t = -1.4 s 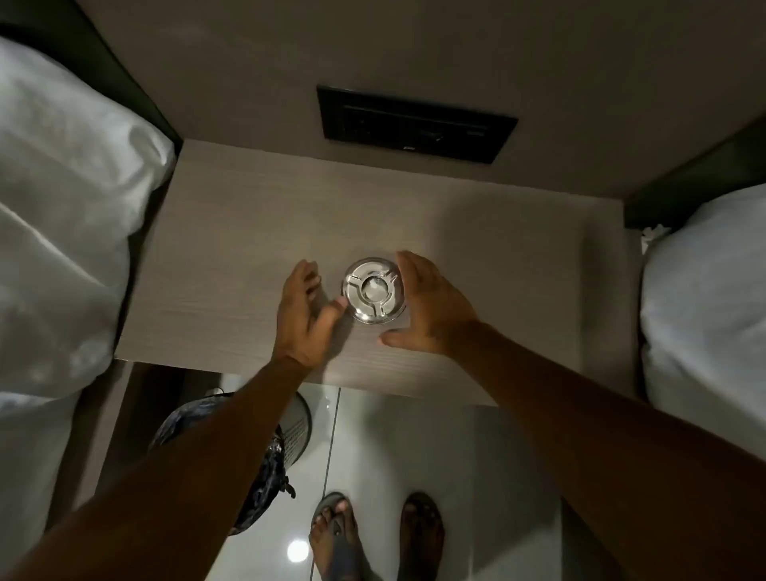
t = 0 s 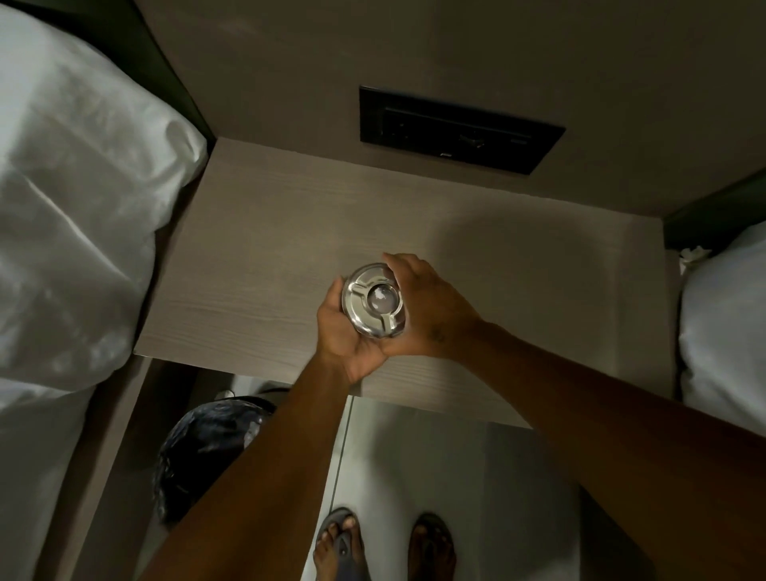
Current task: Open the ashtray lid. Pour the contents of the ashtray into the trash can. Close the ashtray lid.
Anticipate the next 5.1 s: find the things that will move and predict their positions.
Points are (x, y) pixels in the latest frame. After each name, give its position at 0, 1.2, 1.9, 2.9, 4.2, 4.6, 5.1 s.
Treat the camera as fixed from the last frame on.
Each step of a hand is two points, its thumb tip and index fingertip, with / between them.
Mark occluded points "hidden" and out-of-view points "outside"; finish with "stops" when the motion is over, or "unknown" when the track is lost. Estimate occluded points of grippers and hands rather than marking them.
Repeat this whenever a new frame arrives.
round steel ashtray bowl: (375, 303) (372, 332) (359, 388) (242, 467) (264, 440) (223, 455) (268, 348)
left hand: (343, 278)/(393, 281) (363, 296)/(407, 305) (343, 353)/(392, 361) (247, 435)/(234, 438) (283, 420)/(269, 427) (187, 438)/(237, 428) (226, 321)/(306, 323)
right hand: (375, 346)/(388, 255) (378, 341)/(368, 248) (373, 341)/(378, 255) (376, 354)/(422, 274) (376, 355)/(422, 274) (375, 356)/(422, 273) (361, 334)/(351, 275)

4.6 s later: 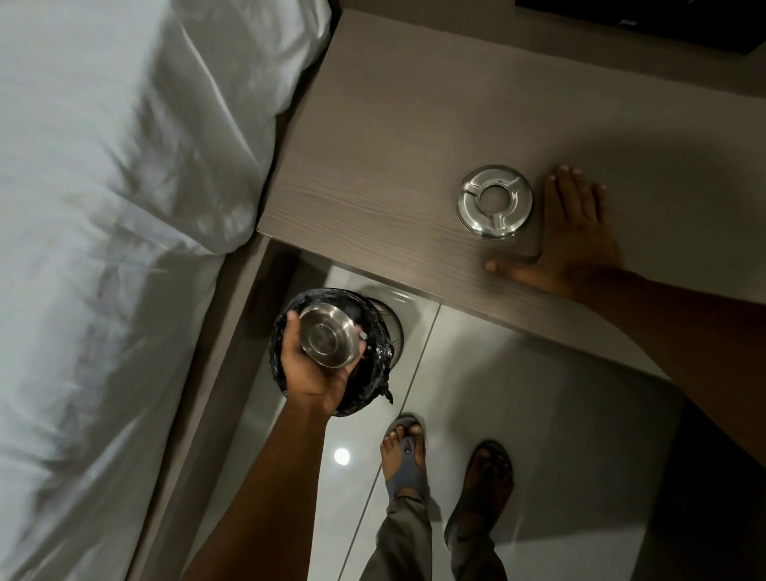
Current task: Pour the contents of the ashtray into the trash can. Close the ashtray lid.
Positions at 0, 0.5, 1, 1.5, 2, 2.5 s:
steel ring-shaped ashtray lid: (494, 201) (488, 205) (508, 165) (492, 193) (493, 194) (494, 201)
round steel ashtray bowl: (328, 334) (385, 237) (440, 216) (484, 197) (488, 200) (492, 206)
left hand: (302, 311)/(340, 315) (350, 200)/(424, 218) (410, 175)/(478, 199) (467, 149)/(531, 168) (482, 156)/(531, 158) (478, 173)/(529, 178)
right hand: (488, 266)/(557, 183) (476, 240)/(475, 175) (486, 221)/(507, 123) (506, 239)/(482, 147) (509, 237)/(473, 155) (494, 245)/(487, 167)

